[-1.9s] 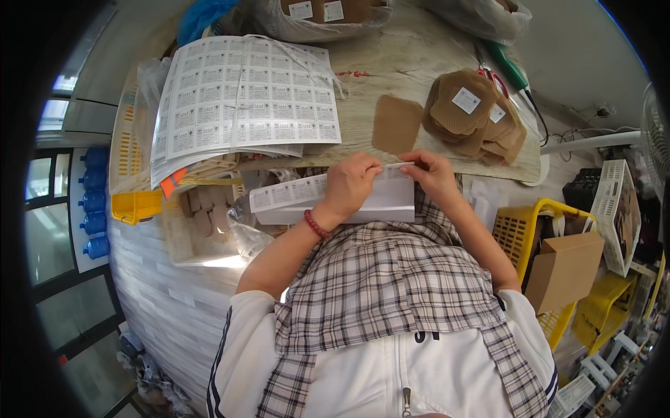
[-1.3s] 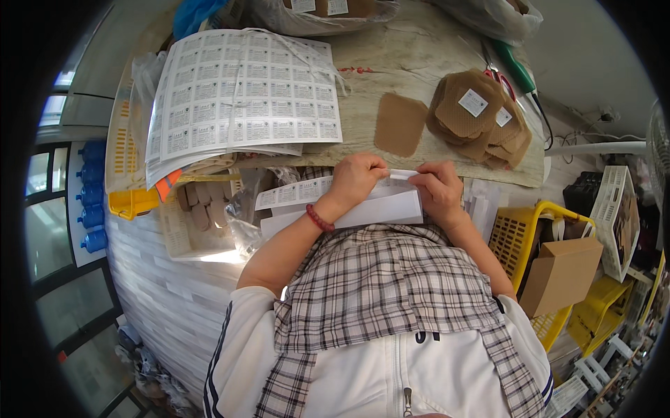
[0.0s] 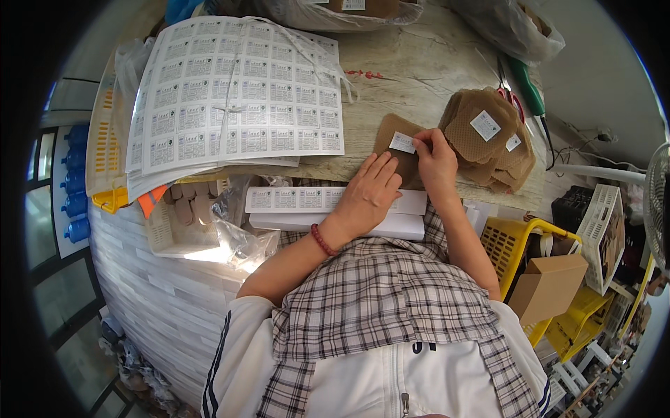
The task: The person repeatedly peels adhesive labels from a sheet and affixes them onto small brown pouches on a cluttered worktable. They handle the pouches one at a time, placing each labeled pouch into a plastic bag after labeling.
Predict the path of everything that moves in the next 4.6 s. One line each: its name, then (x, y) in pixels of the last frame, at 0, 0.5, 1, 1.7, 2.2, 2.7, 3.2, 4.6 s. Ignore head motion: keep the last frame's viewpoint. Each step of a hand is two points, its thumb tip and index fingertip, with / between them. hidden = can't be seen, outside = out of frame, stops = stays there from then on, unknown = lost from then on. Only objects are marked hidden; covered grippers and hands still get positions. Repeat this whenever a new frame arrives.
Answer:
folded white label sheet: (330, 209) (330, 209) (330, 209) (330, 209) (330, 209) (330, 209) (330, 209) (372, 217)
small brown pouch: (399, 146) (399, 146) (398, 145) (399, 147) (394, 147) (407, 152) (483, 130) (485, 132)
small white adhesive label: (403, 143) (403, 142) (402, 143) (401, 145) (397, 140) (409, 147) (487, 126) (487, 127)
left hand: (397, 195)/(393, 185) (399, 194)/(396, 175) (400, 195)/(407, 159) (398, 192)/(402, 159) (400, 189)/(397, 155) (381, 184)/(380, 157) (347, 178)/(344, 160) (350, 211)/(355, 198)
right hand: (416, 141)/(419, 139) (417, 141)/(419, 139) (415, 141)/(419, 141) (412, 144)/(425, 117) (423, 158)/(426, 146) (427, 158)/(431, 158) (494, 143)/(502, 138) (404, 204)/(401, 195)

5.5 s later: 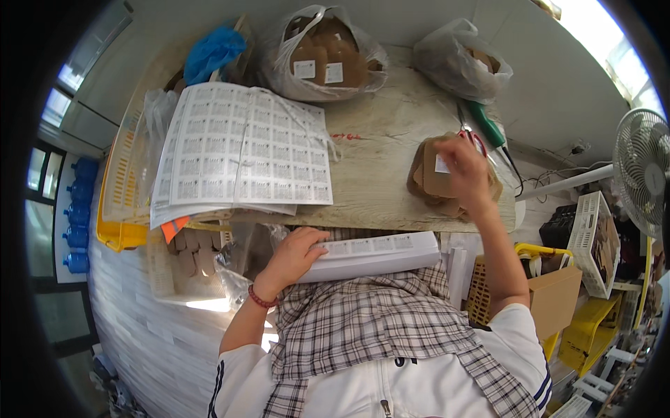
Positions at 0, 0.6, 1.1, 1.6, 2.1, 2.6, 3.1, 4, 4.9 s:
stack of labeled brown pouches: (483, 61) (480, 59) (512, 47) (371, 175) (374, 183) (494, 55) hidden hidden hidden
left hand: (324, 252)/(325, 236) (338, 244)/(340, 230) (342, 214)/(345, 204) (332, 167)/(352, 163) (365, 192)/(361, 168) (285, 226)/(288, 206) (234, 283)/(234, 276) (247, 271)/(246, 271) (266, 256)/(262, 235)
right hand: (441, 155)/(440, 147) (467, 63)/(484, 63) (515, 52)/(522, 50) (387, 163)/(380, 160) (376, 190)/(377, 169) (508, 55)/(506, 44) (485, 60)/(480, 46) (406, 204)/(396, 198) (389, 219)/(378, 214)

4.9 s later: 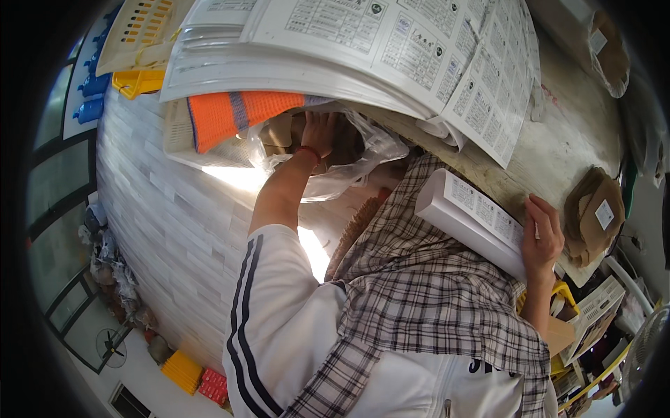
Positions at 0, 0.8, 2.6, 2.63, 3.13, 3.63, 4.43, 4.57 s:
folded white label sheet: (476, 222) (476, 222) (476, 222) (476, 222) (476, 222) (476, 222) (490, 229) (491, 230)
stack of plain brown pouches: hidden hidden (531, 119) (532, 119) (532, 120) (513, 112) (516, 119) (516, 119)
small brown pouch: hidden hidden hidden hidden (549, 127) (532, 148) (544, 171) (544, 171)
left hand: (327, 137)/(332, 112) (314, 128)/(311, 108) (522, 170)/(530, 161) (524, 166)/(531, 156) (537, 114)/(533, 98) (525, 140)/(525, 100) (500, 232)/(515, 221) (501, 228)/(512, 217)
right hand: (531, 211)/(529, 201) (529, 215)/(529, 206) (544, 146)/(546, 132) (546, 149)/(550, 135) (557, 136)/(555, 134) (538, 156)/(555, 145) (515, 242)/(527, 235) (520, 240)/(529, 235)

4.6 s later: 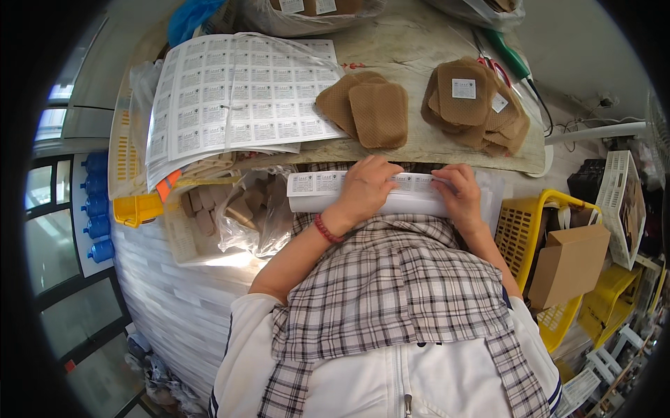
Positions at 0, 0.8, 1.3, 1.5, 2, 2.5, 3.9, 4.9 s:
folded white label sheet: (389, 193) (354, 195) (345, 182) (345, 182) (345, 182) (345, 182) (345, 182) (358, 194)
small brown pouch: (380, 115) (380, 115) (381, 116) (379, 116) (379, 116) (381, 118) (382, 115) (471, 95)
small white adhesive label: hidden (440, 164) (386, 114) (386, 114) (385, 115) (380, 112) (379, 111) (472, 90)
left hand: (396, 185)/(399, 170) (372, 175)/(364, 173) (373, 159)/(373, 158) (371, 160)/(372, 159) (373, 160)/(372, 159) (374, 157)/(372, 157) (379, 157)/(373, 153) (383, 172)/(379, 168)
right hand: (435, 185)/(435, 174) (440, 152)/(443, 152) (396, 105)/(398, 105) (396, 105)/(397, 106) (394, 107)/(397, 106) (393, 108)/(396, 105) (386, 116)/(394, 113) (399, 171)/(400, 168)

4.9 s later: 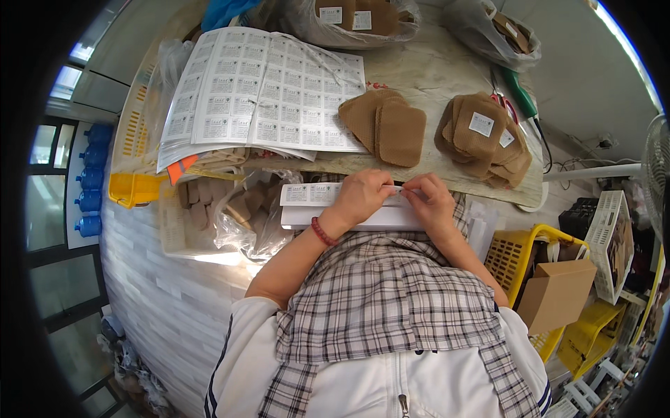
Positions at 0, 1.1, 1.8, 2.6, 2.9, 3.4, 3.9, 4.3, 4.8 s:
small brown pouch: (401, 135) (399, 139) (400, 139) (396, 142) (394, 140) (394, 135) (397, 133) (470, 122) (471, 121)
small white adhesive label: (398, 189) (402, 138) (401, 137) (399, 137) (399, 135) (398, 131) (403, 127) (472, 116) (471, 115)
left hand: (392, 191)/(388, 186) (377, 165)/(378, 164) (378, 165)/(378, 165) (378, 171)/(376, 172) (378, 173)/(379, 172) (375, 172)/(377, 172) (374, 175)/(372, 173) (373, 174)/(371, 171) (361, 183)/(362, 177)
right hand: (407, 192)/(408, 189) (414, 130)/(416, 131) (412, 131)/(415, 130) (413, 133)/(418, 118) (411, 132)/(418, 120) (410, 133)/(415, 124) (417, 129)/(422, 127) (487, 122)/(502, 104) (404, 138)/(417, 107)

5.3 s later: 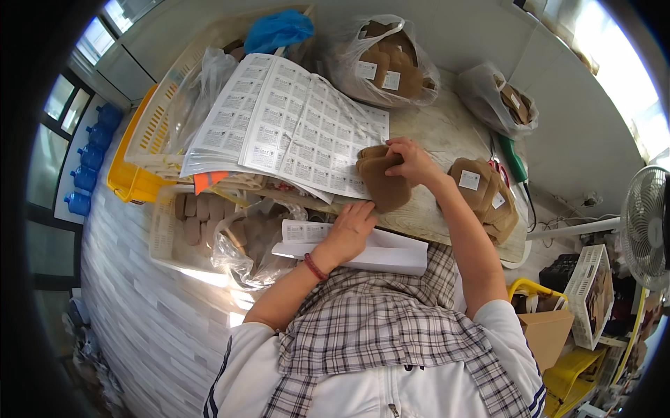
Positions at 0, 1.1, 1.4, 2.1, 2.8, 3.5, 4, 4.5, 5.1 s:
folded white label sheet: (364, 247) (370, 264) (367, 269) (367, 268) (381, 260) stops
stack of plain brown pouches: (381, 173) (413, 150) stops
small brown pouch: (388, 185) (401, 205) stops
small white adhesive label: hidden hidden (372, 256) (374, 257) (412, 202) stops
left hand: (366, 229)/(370, 224) (380, 247)/(381, 240) (358, 251)/(359, 245) (363, 249)/(364, 247) (379, 234)/(380, 233) (379, 233)/(381, 233) (384, 232)/(383, 232) stops
right hand: (391, 171)/(393, 157) (400, 230)/(403, 211) (391, 256)/(392, 249) (388, 255)/(389, 251) (424, 200)/(426, 201) (422, 202)/(424, 202) (422, 203)/(425, 201) (420, 203)/(426, 192) (425, 199)/(427, 195)

